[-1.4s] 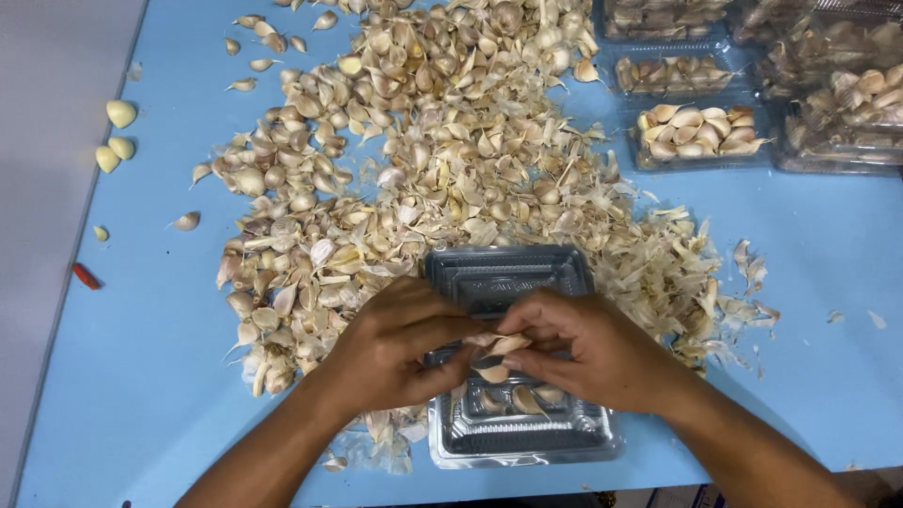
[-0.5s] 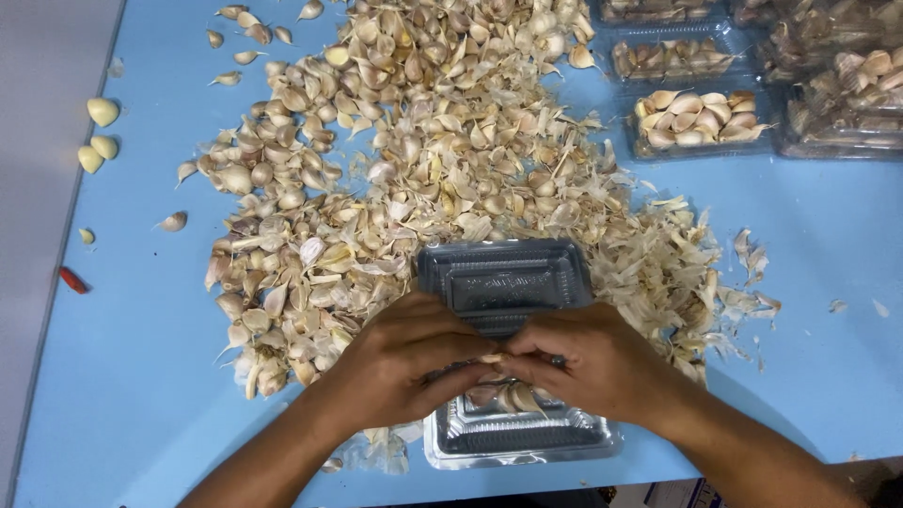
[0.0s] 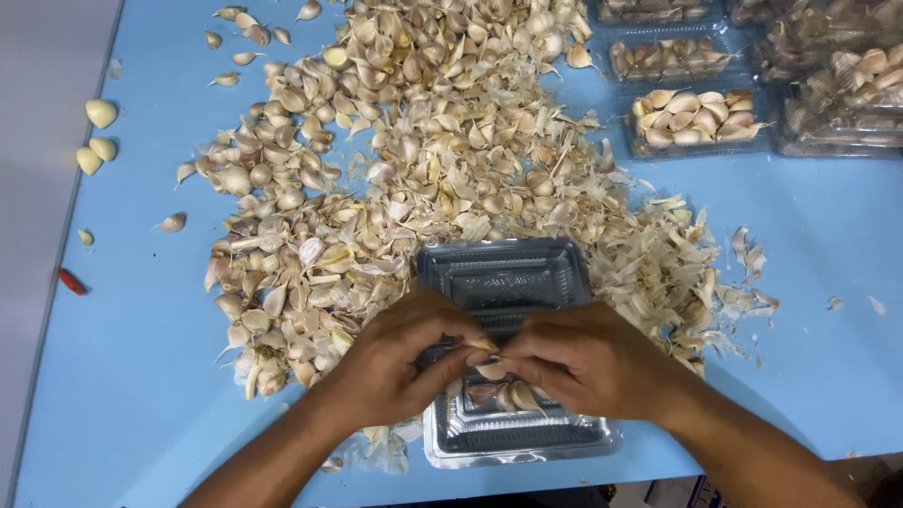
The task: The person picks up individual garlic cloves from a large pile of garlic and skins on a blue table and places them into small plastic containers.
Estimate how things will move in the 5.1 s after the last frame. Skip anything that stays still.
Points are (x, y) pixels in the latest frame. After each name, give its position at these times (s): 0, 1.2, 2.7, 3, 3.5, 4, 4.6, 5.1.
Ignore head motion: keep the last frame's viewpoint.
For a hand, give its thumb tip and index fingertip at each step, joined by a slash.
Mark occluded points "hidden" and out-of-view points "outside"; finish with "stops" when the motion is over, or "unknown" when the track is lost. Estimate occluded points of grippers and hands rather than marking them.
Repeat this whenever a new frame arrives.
slender garlic clove: (483, 346) (481, 389) (480, 415) stops
left hand: (477, 354)/(485, 340) (491, 402)/(498, 369) (480, 350)/(489, 327) (481, 356)/(484, 340) (491, 411)/(489, 399) (493, 412)/(480, 424) (489, 420)/(488, 414) (494, 423)/(491, 419)
right hand: (506, 367)/(502, 361) (558, 233)/(540, 219) (501, 354)/(483, 325) (499, 360)/(492, 350) (568, 277)/(562, 258) (547, 206)/(530, 195) (542, 194)/(522, 178) (541, 197)/(517, 185)

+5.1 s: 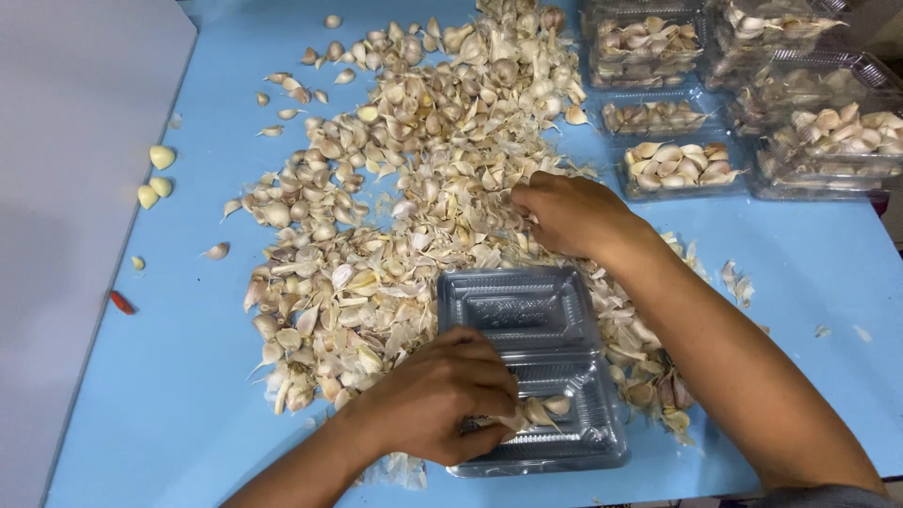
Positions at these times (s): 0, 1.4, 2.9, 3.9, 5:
few plump garlic cloves: hidden (557, 348) (527, 412) (539, 432) (539, 432)
left hand: (512, 426)/(508, 423) (513, 385)/(502, 358) (514, 387)/(518, 382) (519, 401)/(514, 392) (489, 373)/(482, 355)
right hand: (547, 231)/(525, 221) (535, 370)/(535, 349) (535, 410)/(538, 392) (634, 319)/(638, 308) (574, 238)/(574, 223)

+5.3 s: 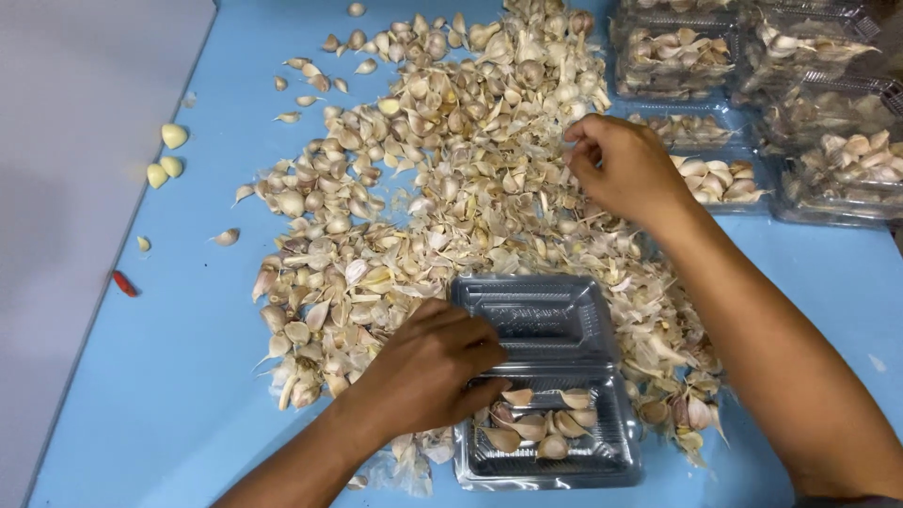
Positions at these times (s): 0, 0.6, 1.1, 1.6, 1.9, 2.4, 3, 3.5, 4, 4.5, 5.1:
handful of garlic cloves: hidden hidden (471, 127) (471, 149) (501, 110) (555, 290) (563, 420) (566, 409) (558, 407) (556, 405) (546, 401)
left hand: (505, 384)/(494, 368) (508, 384)/(493, 366) (507, 385)/(492, 364) (506, 387)/(492, 366) (506, 387)/(496, 365) (505, 378)/(491, 364) (513, 388)/(517, 388) (525, 401)/(533, 402) (530, 426)/(518, 433) (525, 412)/(534, 416) (522, 413)/(524, 416)
right hand: (571, 157)/(565, 147) (482, 121)/(480, 115) (466, 158)/(457, 126) (480, 168)/(475, 153) (487, 138)/(484, 129) (535, 323)/(519, 312) (548, 449)/(516, 406) (596, 397)/(574, 389) (572, 417)/(559, 399) (576, 409)/(564, 399) (567, 429)/(559, 418)

